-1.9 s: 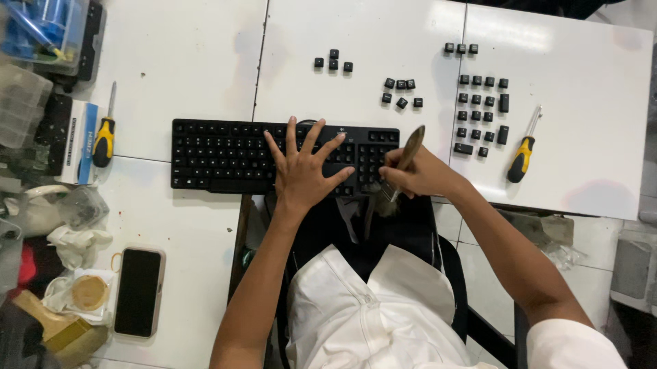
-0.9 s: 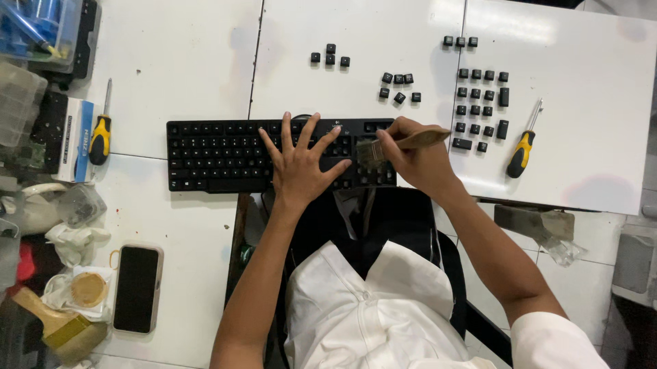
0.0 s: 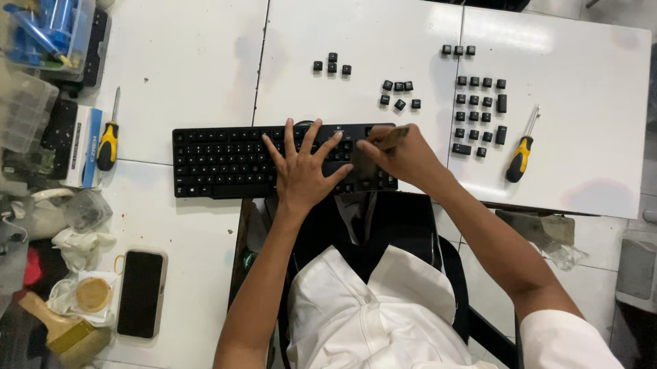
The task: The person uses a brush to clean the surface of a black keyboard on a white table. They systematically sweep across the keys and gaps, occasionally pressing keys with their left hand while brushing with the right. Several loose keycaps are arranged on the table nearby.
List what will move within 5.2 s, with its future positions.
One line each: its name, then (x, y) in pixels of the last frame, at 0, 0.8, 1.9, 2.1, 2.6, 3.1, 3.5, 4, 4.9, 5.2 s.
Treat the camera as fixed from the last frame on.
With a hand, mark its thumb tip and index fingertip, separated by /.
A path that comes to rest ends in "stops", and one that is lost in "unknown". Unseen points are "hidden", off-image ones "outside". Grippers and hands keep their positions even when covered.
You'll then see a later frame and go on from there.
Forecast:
wooden-handled paintbrush: (378, 152) (380, 160) (378, 123) (365, 136) (362, 132) (379, 124) (370, 183) (364, 185) (366, 186) (370, 188)
left hand: (352, 167)/(340, 136) (354, 168)/(326, 125) (347, 178)/(326, 122) (347, 179)/(326, 124) (347, 178)/(326, 123) (350, 177)/(326, 124) (341, 168)/(326, 124) (332, 160)/(327, 127) stops
right hand: (361, 141)/(373, 157) (361, 163)/(372, 170) (355, 117)/(358, 122) (343, 135)/(349, 143) (341, 129)/(343, 136) (356, 120)/(358, 128) (351, 177)/(352, 189) (344, 182)/(341, 188) (350, 186)/(351, 193) (351, 186)/(349, 192)

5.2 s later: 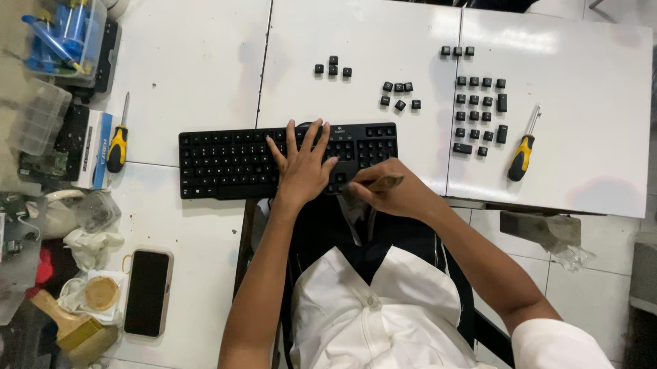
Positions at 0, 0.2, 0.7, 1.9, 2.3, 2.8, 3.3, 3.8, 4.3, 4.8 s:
wooden-handled paintbrush: (371, 187) (361, 189) (358, 206) (392, 129) (383, 161) (399, 164) (399, 167) (417, 134) (413, 129) (426, 146)
left hand: (335, 159)/(328, 127) (335, 159)/(328, 127) (335, 159)/(327, 127) (350, 169)/(328, 123) (350, 169)/(328, 125) (350, 170)/(328, 124) (366, 174)/(331, 129) (383, 180)/(331, 127) (381, 180)/(332, 127) (377, 176)/(332, 126)
right hand: (352, 185)/(350, 192) (346, 193)/(344, 198) (342, 208)/(340, 216) (374, 123)/(383, 130) (372, 167)/(378, 168) (386, 162)/(394, 163) (384, 163)/(393, 165) (401, 125)/(410, 116) (401, 119)/(416, 130) (409, 143)/(415, 143)

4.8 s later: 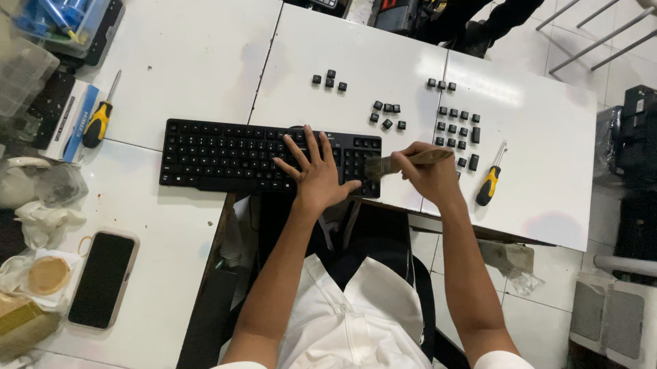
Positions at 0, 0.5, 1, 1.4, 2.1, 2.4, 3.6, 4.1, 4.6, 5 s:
wooden-handled paintbrush: (407, 162) (396, 178) (399, 174) (396, 164) (397, 153) (390, 165) (390, 175) (395, 167) (390, 171) (387, 171)
right hand: (392, 157)/(398, 158) (386, 179)/(390, 184) (385, 171)/(392, 180) (386, 164)/(391, 168) (388, 154)/(393, 157) (380, 165)/(385, 168) (381, 175)/(386, 181) (385, 168)/(389, 170) (381, 172)/(387, 177) (381, 170)/(386, 175)

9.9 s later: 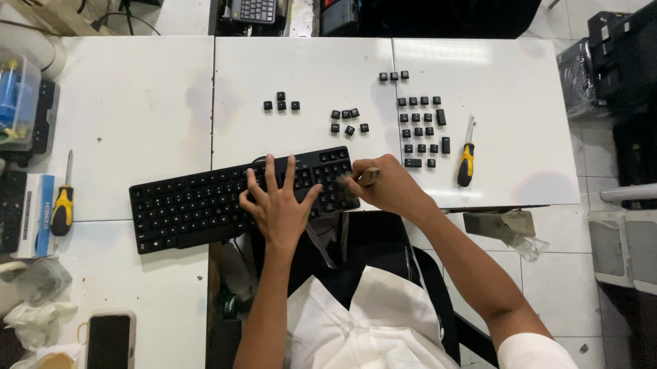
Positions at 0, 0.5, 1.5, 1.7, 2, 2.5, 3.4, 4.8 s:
wooden-handled paintbrush: (357, 180) (358, 184) (355, 179) (356, 160) (350, 166) (376, 168) (371, 177) (369, 173)
left hand: (322, 187)/(291, 159) (317, 185)/(294, 161) (318, 185)/(295, 160) (318, 185)/(294, 159) (318, 186)/(294, 160) (318, 186)/(295, 160) (279, 181)/(291, 161) (299, 222)/(295, 158)
right hand: (348, 184)/(358, 187) (349, 182)/(360, 187) (343, 177)/(358, 186) (340, 149)/(353, 162) (337, 157)/(345, 166) (362, 159)/(365, 159) (364, 166)/(362, 166) (362, 163)/(362, 163)

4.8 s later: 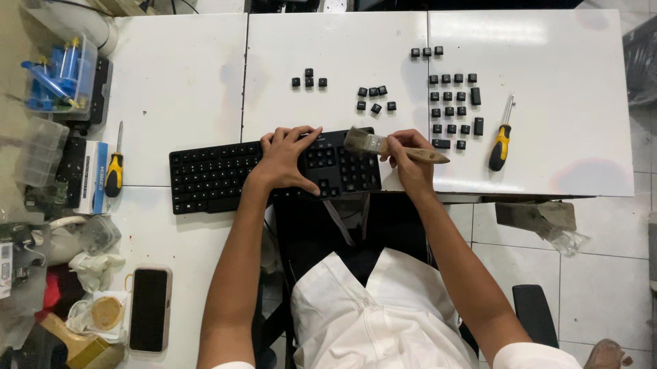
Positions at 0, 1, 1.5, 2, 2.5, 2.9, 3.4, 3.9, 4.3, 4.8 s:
wooden-handled paintbrush: (394, 149) (346, 140) (347, 147) (358, 158) (382, 163) (359, 156) (352, 151) (348, 159) (353, 141) (346, 150)
left hand: (321, 195)/(321, 132) (319, 198)/(315, 120) (321, 195)/(320, 126) (332, 168)/(323, 132) (326, 156)/(325, 134) (320, 155)/(324, 136) stops
right hand: (388, 138)/(387, 138) (334, 135)/(337, 137) (334, 139)/(338, 144) (347, 154)/(353, 158) (377, 145)/(370, 157) (347, 145)/(351, 160) (340, 144)/(349, 157) (334, 148)/(345, 166) (344, 125)/(355, 144) (335, 139)/(346, 154)

